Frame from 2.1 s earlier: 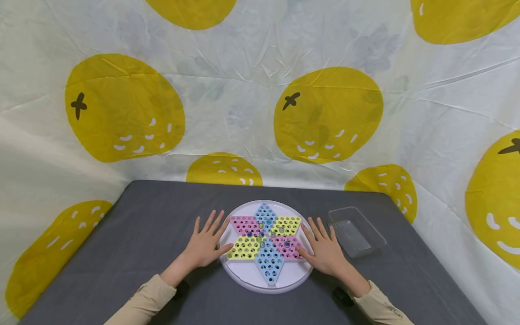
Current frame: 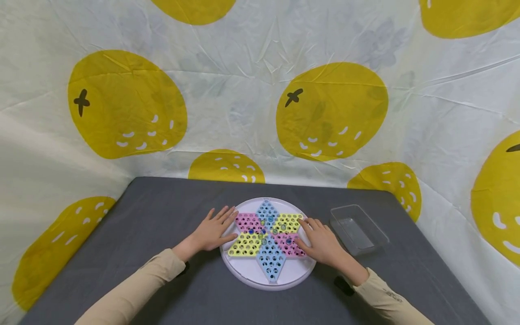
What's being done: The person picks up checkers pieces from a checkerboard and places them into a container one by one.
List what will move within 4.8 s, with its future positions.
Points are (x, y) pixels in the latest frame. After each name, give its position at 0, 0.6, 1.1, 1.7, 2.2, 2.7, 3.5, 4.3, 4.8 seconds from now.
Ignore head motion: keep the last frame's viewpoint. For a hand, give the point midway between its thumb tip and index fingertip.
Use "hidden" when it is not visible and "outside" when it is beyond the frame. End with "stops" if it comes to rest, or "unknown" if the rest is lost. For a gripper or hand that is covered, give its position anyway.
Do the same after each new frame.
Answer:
blue glass marble: (288, 241) (288, 241) (288, 241) (289, 240) (289, 240) (289, 240) (297, 237) (314, 229) (331, 222)
right hand: (302, 231) (298, 234) (297, 239) (293, 243) (294, 244) (294, 245) (303, 240) (320, 232) (338, 225)

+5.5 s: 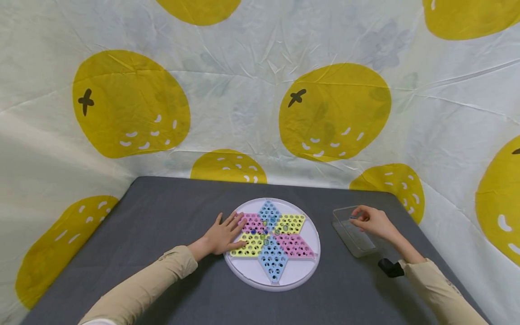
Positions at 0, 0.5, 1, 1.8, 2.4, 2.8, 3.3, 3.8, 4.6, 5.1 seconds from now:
blue glass marble: (353, 218) (359, 217) (356, 247) (356, 247) (356, 247) hidden hidden hidden hidden hidden
right hand: (358, 220) (364, 220) (367, 222) (361, 220) (346, 223) (332, 228) (312, 233) (300, 231) (292, 230) (291, 230)

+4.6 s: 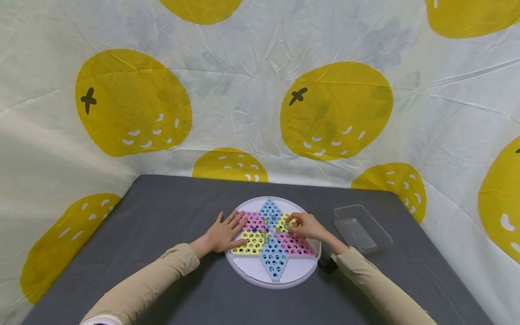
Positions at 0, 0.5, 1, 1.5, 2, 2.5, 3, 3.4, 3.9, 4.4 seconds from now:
clear greenish glass marble: (287, 225) (287, 224) (287, 224) (287, 224) (288, 225) (291, 225) (296, 225) (302, 226) (314, 230) (332, 229)
right hand: (293, 228) (291, 229) (291, 229) (291, 229) (292, 228) (297, 229) (300, 229) (307, 229) (319, 234) (337, 233)

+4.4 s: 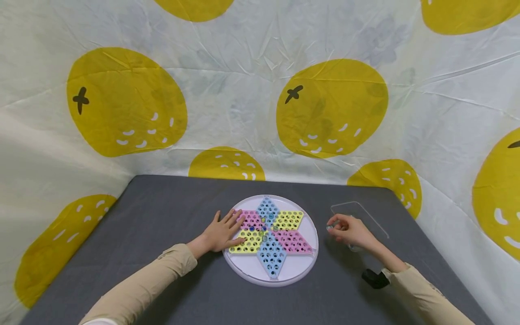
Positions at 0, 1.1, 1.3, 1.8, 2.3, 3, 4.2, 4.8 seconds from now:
clear greenish glass marble: (329, 227) (354, 217) (356, 216) (358, 214) (358, 213) hidden hidden hidden
right hand: (334, 231) (359, 219) (361, 218) (364, 215) (364, 216) (365, 216) (350, 219) (329, 224)

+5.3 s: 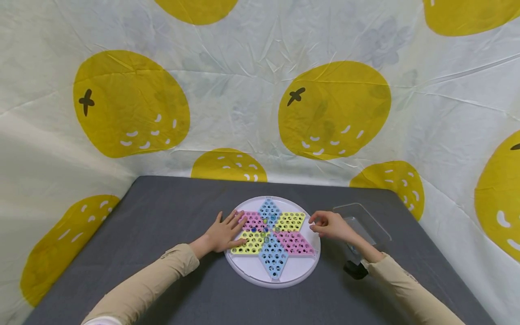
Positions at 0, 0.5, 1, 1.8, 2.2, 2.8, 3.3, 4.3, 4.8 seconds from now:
clear yellowish glass marble: (278, 229) (278, 229) (278, 229) (278, 229) (277, 228) (277, 228) (277, 228) (294, 229) (314, 231)
right hand: (316, 228) (300, 230) (290, 231) (282, 231) (281, 232) (281, 232) (282, 232) (300, 234) (319, 235)

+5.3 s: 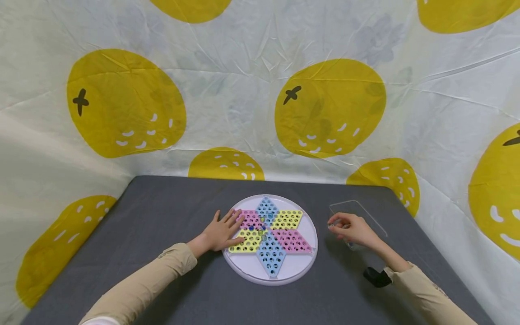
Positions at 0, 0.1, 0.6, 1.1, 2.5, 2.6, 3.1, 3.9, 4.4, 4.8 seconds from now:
clear yellowish glass marble: (330, 225) (332, 223) (347, 217) (357, 215) hidden hidden hidden hidden hidden hidden
right hand: (335, 228) (338, 226) (353, 220) (363, 217) (365, 216) (365, 216) (361, 217) (344, 220) (329, 220) (315, 222)

